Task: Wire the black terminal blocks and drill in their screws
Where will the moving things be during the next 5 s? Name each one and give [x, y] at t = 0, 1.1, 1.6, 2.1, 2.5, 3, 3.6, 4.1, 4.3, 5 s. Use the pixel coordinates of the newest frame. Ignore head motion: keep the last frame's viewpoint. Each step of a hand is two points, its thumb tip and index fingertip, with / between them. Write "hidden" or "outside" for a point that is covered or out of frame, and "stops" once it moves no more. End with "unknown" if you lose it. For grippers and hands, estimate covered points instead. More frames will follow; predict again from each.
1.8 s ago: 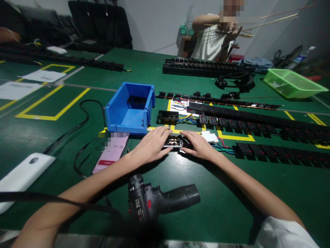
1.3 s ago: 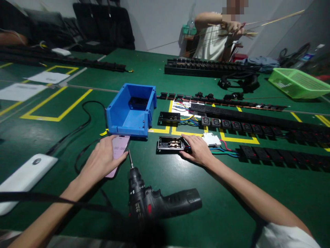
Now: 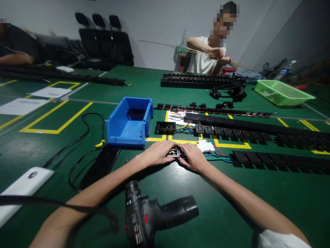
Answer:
smartphone: [102, 166] [102, 166] [102, 166] [102, 166] [102, 166] [102, 166] [102, 166] [105, 157] [107, 157] [103, 166]
left hand: [175, 157]/[178, 147] [172, 157]/[174, 146] [171, 162]/[172, 150] [170, 161]/[171, 147] [174, 157]/[175, 146] [173, 157]/[173, 145] [147, 153]/[147, 144] [113, 161]/[103, 149] [114, 161]/[103, 149] [93, 194]/[95, 179]
right hand: [179, 158]/[176, 145] [189, 149]/[188, 150] [188, 160]/[185, 159] [186, 157]/[182, 155] stops

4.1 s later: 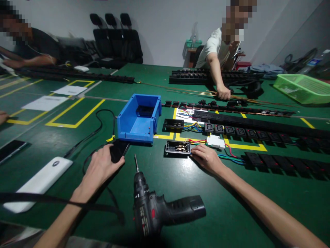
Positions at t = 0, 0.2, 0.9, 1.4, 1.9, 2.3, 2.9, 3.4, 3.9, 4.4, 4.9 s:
smartphone: [117, 152] [118, 152] [115, 160] [114, 159] [110, 166] [110, 166] [118, 162] [121, 157] [115, 157] stops
left hand: [123, 155]/[114, 144] [125, 155]/[114, 143] [105, 184]/[108, 171] [119, 169]/[104, 151] [107, 161]/[109, 163] [110, 165]/[114, 162] [115, 163]/[111, 151] [129, 156]/[122, 139] [161, 156]/[161, 144] [187, 155]/[188, 142] [186, 154]/[188, 142]

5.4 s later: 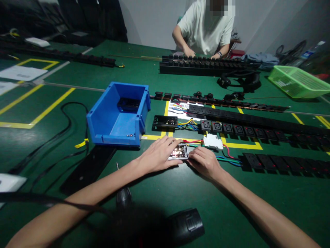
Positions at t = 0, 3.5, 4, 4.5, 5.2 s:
colored wire bundle with white module: [210, 143] [221, 159] stops
left hand: [182, 163]/[183, 142] [134, 170]/[142, 157] unknown
right hand: [189, 160]/[189, 160] [122, 117]/[113, 116] [125, 130]/[124, 124] [122, 123]/[118, 121] [195, 136]/[197, 136]

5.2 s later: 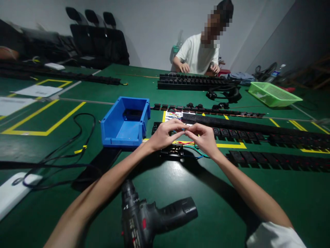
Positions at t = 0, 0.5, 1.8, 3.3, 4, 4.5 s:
black cordless drill: [147, 219] [147, 219] [223, 150] [210, 153] [211, 145] hidden
small screw: [185, 129] [177, 140] [166, 132] hidden hidden [169, 130]
left hand: [185, 132]/[189, 128] [177, 142]/[177, 140] [166, 134]/[166, 132] [181, 158]/[177, 144] [174, 139]/[177, 134] [168, 131]/[168, 127]
right hand: [185, 132]/[186, 133] [179, 145]/[180, 147] [218, 151]/[212, 152] [216, 157]/[210, 139] [207, 149]/[206, 129] unknown

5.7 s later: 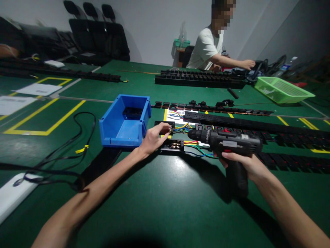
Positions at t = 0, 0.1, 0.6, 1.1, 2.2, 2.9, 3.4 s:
black cordless drill: [232, 148] [238, 152] [269, 158] [265, 159] [260, 164] [242, 166] [240, 165]
small screw: [171, 132] [173, 134] [184, 143] [187, 145] [184, 129] [174, 132] [173, 131]
left hand: [169, 134]/[171, 129] [171, 139]/[172, 129] [173, 155]/[176, 141] [179, 154]/[180, 142] [187, 136]/[187, 134] [169, 134]/[172, 133] [169, 131]/[172, 130]
right hand: [222, 154]/[219, 155] [226, 155]/[222, 157] [254, 165]/[249, 166] [248, 166]/[245, 164] [246, 165]/[240, 159] [231, 171]/[224, 166] [231, 171]/[223, 165]

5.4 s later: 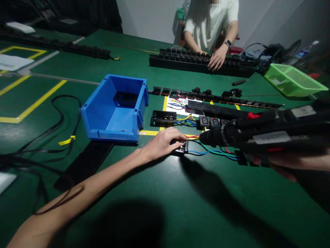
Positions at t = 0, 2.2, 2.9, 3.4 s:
black cordless drill: [284, 138] [243, 127] [231, 119] [229, 118]
left hand: [183, 144]/[187, 141] [183, 153]/[183, 140] stops
right hand: [263, 153]/[258, 156] [241, 157]/[233, 150] [236, 147]/[227, 145] [232, 144]/[227, 143]

